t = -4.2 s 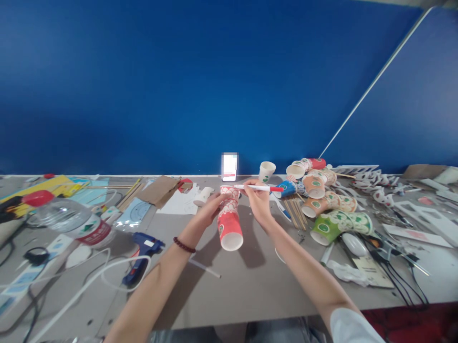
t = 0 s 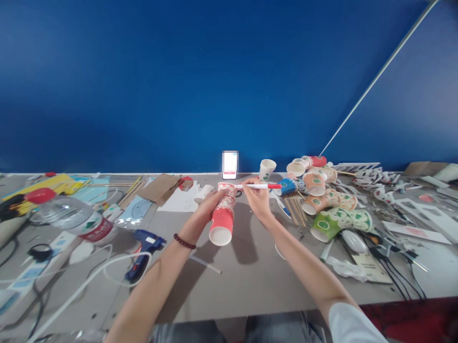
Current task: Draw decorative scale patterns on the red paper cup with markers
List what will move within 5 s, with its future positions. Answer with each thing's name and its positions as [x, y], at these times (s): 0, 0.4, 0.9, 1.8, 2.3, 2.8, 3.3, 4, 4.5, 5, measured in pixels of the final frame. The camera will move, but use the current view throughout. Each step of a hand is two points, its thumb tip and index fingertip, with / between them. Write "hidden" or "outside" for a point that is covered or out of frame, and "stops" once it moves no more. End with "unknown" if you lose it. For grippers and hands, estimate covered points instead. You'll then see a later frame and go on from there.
red and white patterned paper cup stack: [223, 214] [223, 213] [223, 214] [223, 213] [223, 213] [223, 213] [223, 214] [224, 224] [228, 225] [228, 225]
white and red marker: [258, 186] [258, 185] [259, 186] [258, 185] [259, 185] [259, 184] [265, 182] [251, 188] [242, 191] [242, 187]
left hand: [230, 189]/[232, 192] [230, 189]/[232, 192] [230, 189]/[232, 192] [230, 189]/[234, 193] [230, 189]/[233, 192] [229, 189]/[233, 193] [230, 192]/[227, 192] [226, 196]/[219, 191] [233, 194]/[230, 194] [239, 197]/[239, 198]
right hand: [244, 186]/[244, 186] [245, 185]/[245, 186] [245, 185]/[244, 184] [245, 186]/[244, 185] [246, 185]/[245, 185] [246, 185]/[245, 185] [251, 181]/[251, 182] [243, 183]/[239, 182] [243, 194]/[237, 182] [243, 193]/[236, 181]

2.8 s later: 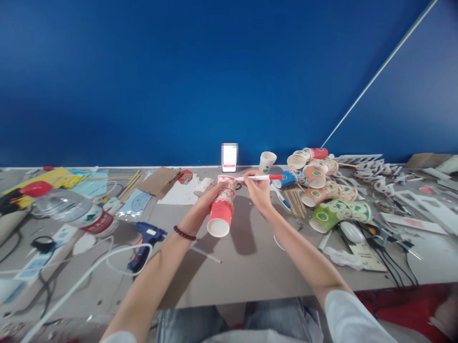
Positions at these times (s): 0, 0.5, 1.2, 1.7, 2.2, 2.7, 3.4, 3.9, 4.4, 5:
red and white patterned paper cup stack: [223, 206] [222, 206] [224, 216] [228, 217] [228, 217] [228, 217] [227, 215] [227, 215] stops
white and red marker: [259, 177] [265, 175] [251, 181] [242, 184] [242, 180] [245, 176] [246, 178] [243, 180] [240, 183] [237, 185]
left hand: [229, 182]/[232, 186] [230, 185]/[226, 185] [226, 189]/[219, 184] [233, 187]/[229, 187] [239, 190]/[238, 191] [228, 183]/[230, 181] [219, 178]/[224, 173] unknown
right hand: [245, 178]/[244, 178] [251, 174]/[250, 174] [243, 176]/[239, 175] [243, 187]/[236, 175] [242, 186]/[235, 174] [244, 180]/[239, 170] [237, 178]/[239, 180] [231, 184]/[232, 184] [228, 186]/[229, 188] [226, 188]/[226, 190]

